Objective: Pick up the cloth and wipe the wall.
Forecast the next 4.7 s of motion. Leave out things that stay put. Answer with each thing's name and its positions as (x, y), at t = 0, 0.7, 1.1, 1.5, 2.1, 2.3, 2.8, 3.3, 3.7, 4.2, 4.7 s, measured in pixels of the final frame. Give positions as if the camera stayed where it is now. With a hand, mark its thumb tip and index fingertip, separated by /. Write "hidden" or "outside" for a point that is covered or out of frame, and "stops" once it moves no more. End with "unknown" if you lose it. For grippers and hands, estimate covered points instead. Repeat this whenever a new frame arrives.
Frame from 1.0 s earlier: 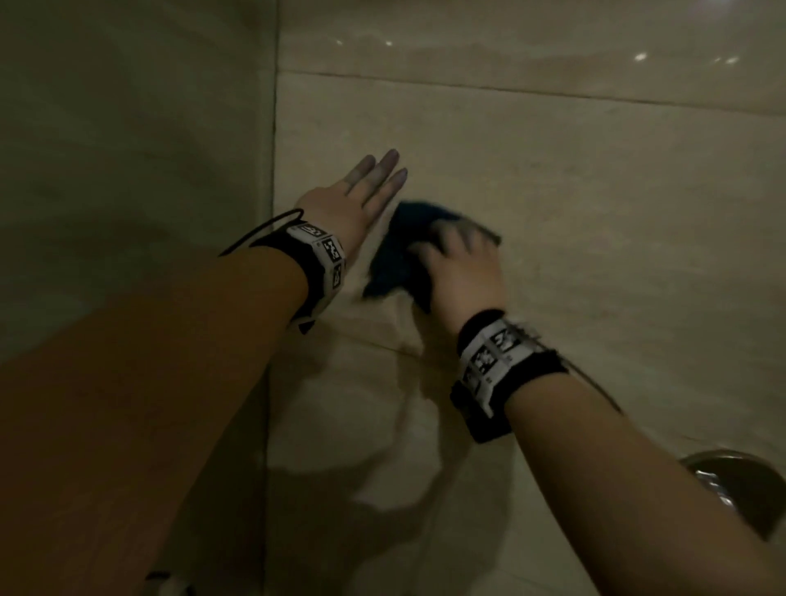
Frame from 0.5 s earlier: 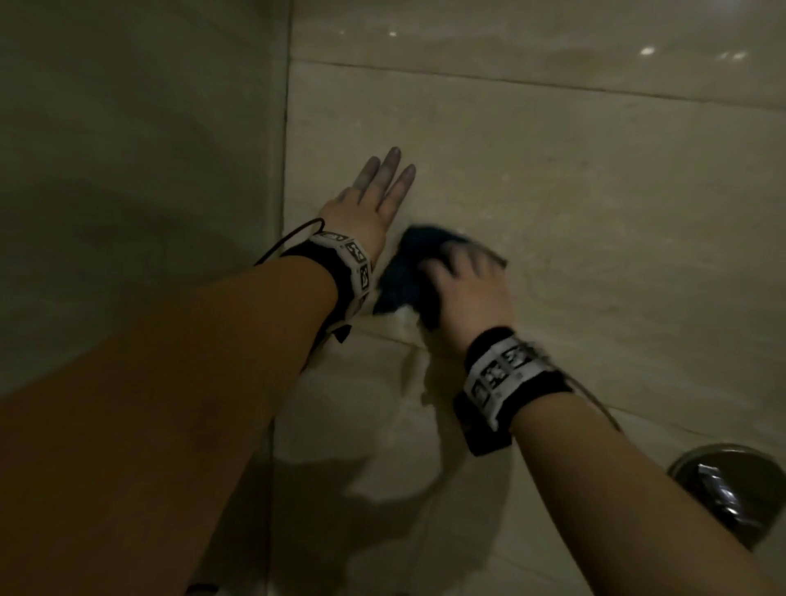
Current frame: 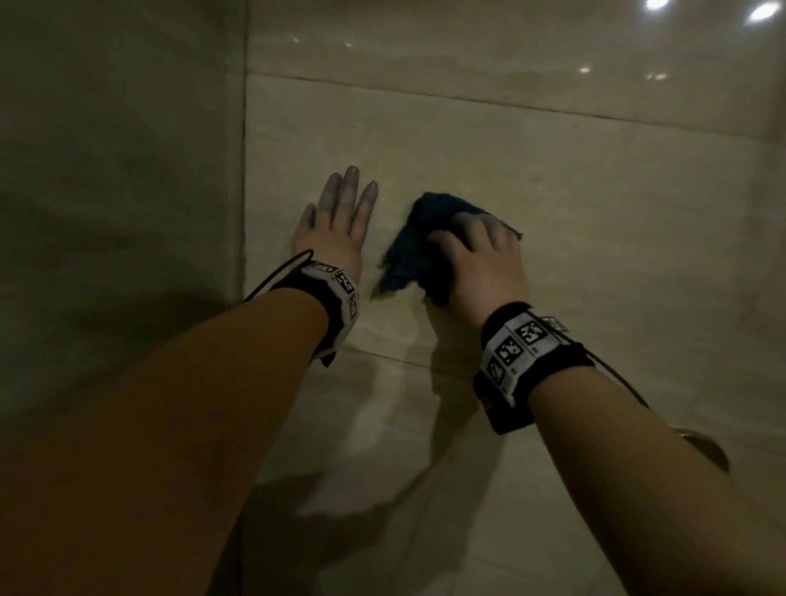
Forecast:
dark teal cloth: (436, 243) (406, 244) (405, 284) (407, 384) (459, 386) (459, 387) (514, 450) (712, 561) outside outside outside
left hand: (336, 251)/(366, 176) (381, 259)/(363, 179) (341, 261)/(362, 180) (352, 287)/(366, 217) (414, 344)/(421, 323) (440, 367)/(429, 351) (510, 400)/(509, 386) (727, 508)/(721, 496) outside outside outside
right hand: (434, 285)/(435, 242) (406, 275)/(409, 236) (408, 316)/(404, 290) (415, 400)/(406, 387) (469, 413)/(460, 395) (473, 401)/(459, 383) (549, 472)/(575, 396) (779, 592)/(756, 572) outside outside outside

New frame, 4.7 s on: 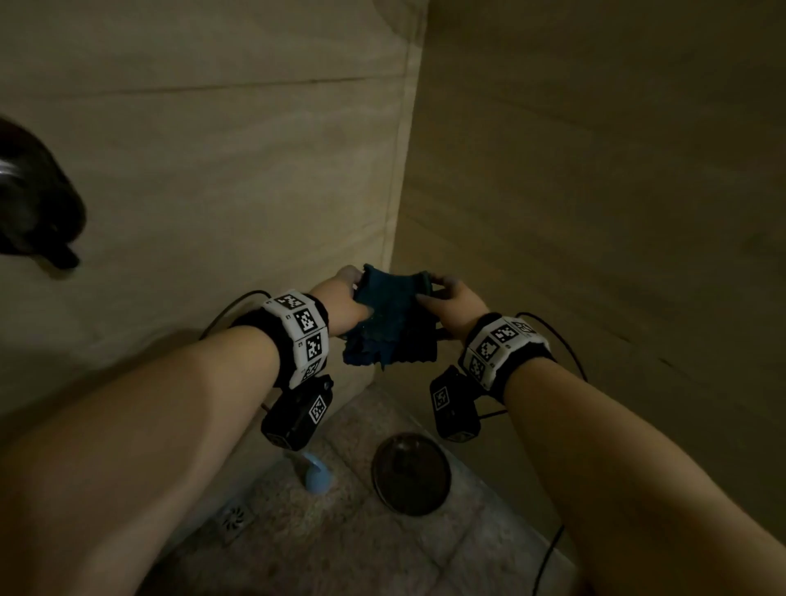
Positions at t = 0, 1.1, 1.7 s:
dark teal cloth: (392, 317) (409, 432) (409, 449)
left hand: (370, 307)/(360, 282) (395, 427)/(393, 406) (394, 449)/(395, 430)
right hand: (417, 294)/(425, 278) (422, 423)/(432, 409) (423, 444)/(431, 436)

